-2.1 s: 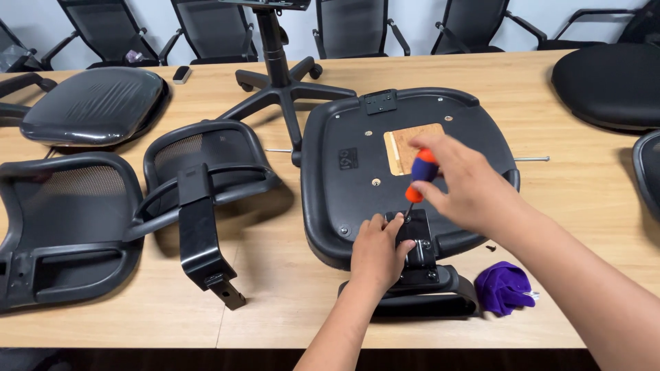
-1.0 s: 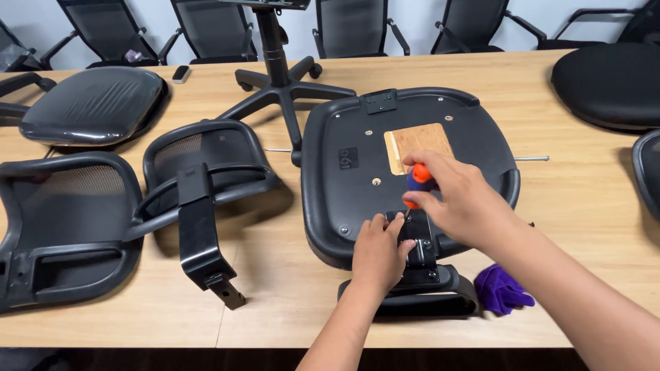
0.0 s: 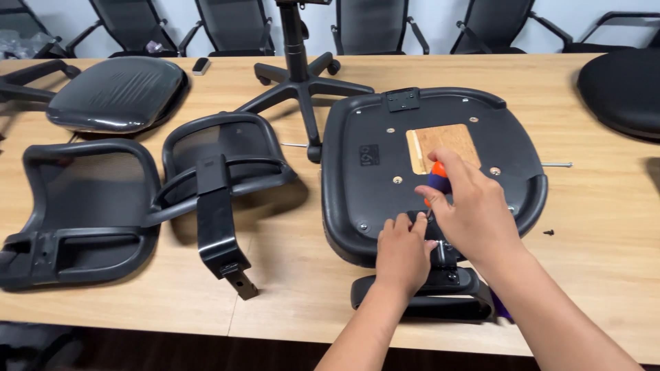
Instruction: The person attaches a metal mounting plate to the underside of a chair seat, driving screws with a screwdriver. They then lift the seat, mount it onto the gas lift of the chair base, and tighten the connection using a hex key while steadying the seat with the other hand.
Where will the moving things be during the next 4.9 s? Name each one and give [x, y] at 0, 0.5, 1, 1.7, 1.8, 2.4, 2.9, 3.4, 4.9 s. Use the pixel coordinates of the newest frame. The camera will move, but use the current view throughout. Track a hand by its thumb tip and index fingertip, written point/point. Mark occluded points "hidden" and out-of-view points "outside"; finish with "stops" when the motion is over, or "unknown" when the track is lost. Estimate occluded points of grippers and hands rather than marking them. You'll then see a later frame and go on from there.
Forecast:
orange and blue screwdriver: [436, 183] [444, 196] [449, 196] [440, 175] [454, 177] [530, 194] [560, 208] [571, 276] [583, 241]
black chair seat with armrests: [431, 173] [431, 173] [431, 173] [431, 173] [431, 173] [423, 171] [421, 169] [431, 159] [432, 176]
left hand: [434, 243]/[422, 215] [435, 244]/[423, 214] [434, 244]/[424, 215] [430, 251]/[420, 216] [428, 252]/[417, 215] [443, 226]/[425, 211] [448, 208]/[437, 176] [461, 192]/[446, 159] [452, 199]/[438, 168]
right hand: [419, 189]/[432, 156] [425, 205]/[438, 170] [432, 204]/[447, 171] [437, 176]/[466, 143] [444, 179]/[477, 145] [527, 184]/[572, 161] [543, 192]/[560, 180] [553, 263]/[577, 257] [518, 187]/[526, 179]

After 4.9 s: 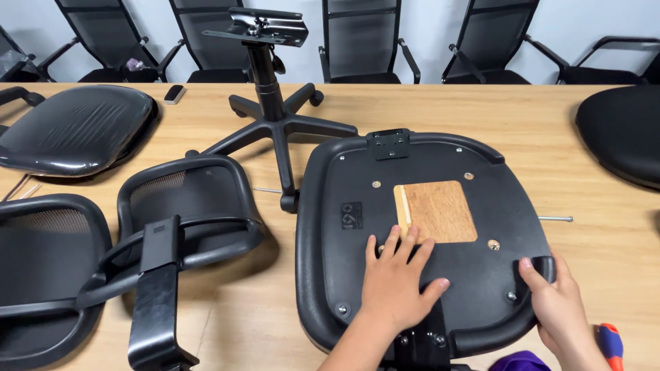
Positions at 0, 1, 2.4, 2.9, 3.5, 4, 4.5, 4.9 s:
black chair seat with armrests: [421, 239] [476, 234] [566, 205] [538, 214] stops
five-legged chair base with gas lift and metal plate: [272, 107] [272, 107] [272, 107] [258, 91] [280, 100] [292, 102] [308, 159] [317, 201]
left hand: [444, 282]/[428, 239] [389, 260]/[381, 225] [397, 209]/[382, 182] [292, 193]/[273, 179] [296, 164]/[278, 135] [291, 180]/[283, 143] [280, 252]/[284, 207] [286, 288]/[281, 247]
right hand: [522, 258]/[531, 244] [586, 260]/[623, 243] [484, 227]/[489, 207] [333, 183]/[332, 167] [332, 147]/[339, 121] [344, 163]/[353, 139] [371, 243]/[372, 225] [381, 307]/[385, 282]

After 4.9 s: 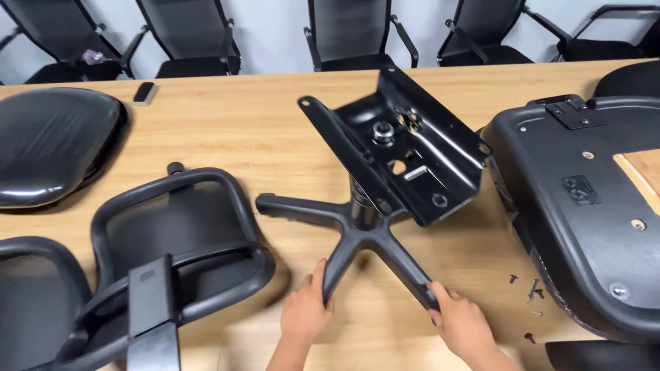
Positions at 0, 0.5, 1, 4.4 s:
five-legged chair base with gas lift and metal plate: [364, 206] [383, 257] [411, 319] [419, 272]
left hand: [331, 300]/[321, 256] [343, 344]/[329, 300] outside/[356, 364] [402, 290]/[396, 272]
right hand: [432, 310]/[433, 284] [439, 365]/[441, 323] [410, 353]/[420, 310] unknown

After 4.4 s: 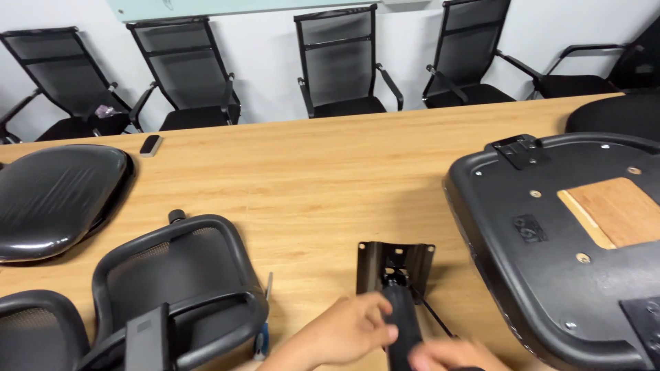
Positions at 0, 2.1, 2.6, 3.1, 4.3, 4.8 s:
black chair seat with armrests: [577, 242] [595, 231] [594, 228] [526, 166] [400, 183] [410, 188]
five-legged chair base with gas lift and metal plate: [402, 325] [405, 293] stops
left hand: [393, 336]/[388, 316] [466, 200]/[443, 197] [488, 212]/[449, 192] [415, 206]/[389, 198] [322, 194]/[287, 166] [356, 238]/[340, 232]

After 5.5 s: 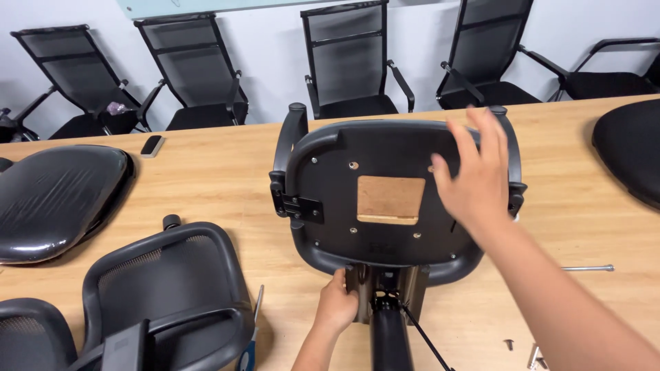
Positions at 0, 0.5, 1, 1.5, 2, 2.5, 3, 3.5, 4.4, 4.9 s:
black chair seat with armrests: [390, 201] [394, 204] [390, 218] [393, 239] [391, 275] [394, 272] [395, 270] [393, 292] [394, 273] [396, 259]
five-legged chair base with gas lift and metal plate: [390, 335] [392, 334] [385, 354] [405, 366] outside outside outside outside outside outside
left hand: [352, 290]/[351, 270] [401, 314]/[375, 314] [399, 334]/[381, 333] [416, 333]/[399, 331] [412, 341]/[391, 334] [420, 342]/[397, 331] [423, 339]/[398, 330] [424, 354]/[404, 342] [412, 366]/[393, 351] [387, 347]/[375, 340]
right hand: [433, 161]/[445, 125] [408, 146]/[416, 127] [414, 165]/[421, 144] [398, 221]/[411, 172] [411, 255]/[420, 201] [412, 219]/[415, 190] [418, 207]/[420, 184] [415, 254]/[421, 214] [414, 233]/[426, 184] [421, 206]/[445, 158]

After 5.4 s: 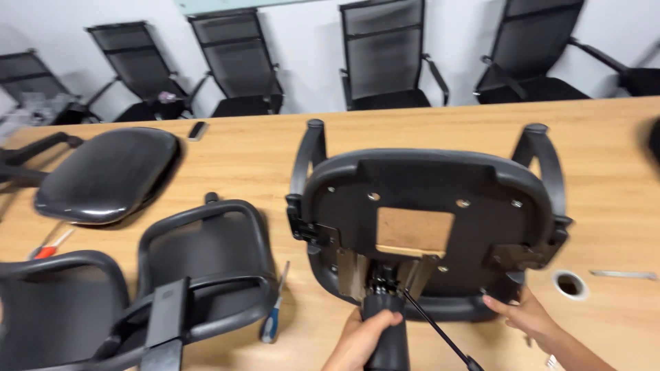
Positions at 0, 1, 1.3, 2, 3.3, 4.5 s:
black chair seat with armrests: [421, 232] [428, 202] [444, 204] [406, 202] [437, 220] [425, 222]
five-legged chair base with gas lift and metal plate: [385, 332] [392, 333] [391, 334] [395, 332] [403, 330] [438, 330]
left hand: [395, 315]/[389, 310] [403, 318]/[397, 312] [403, 319]/[393, 312] [408, 317]/[397, 308] [411, 308]/[403, 308] [440, 298]/[446, 313]
right hand: [487, 300]/[507, 290] [557, 219]/[574, 182] [570, 194]/[575, 135] [494, 208]/[540, 141] [414, 209]/[392, 161] [513, 339]/[506, 330]

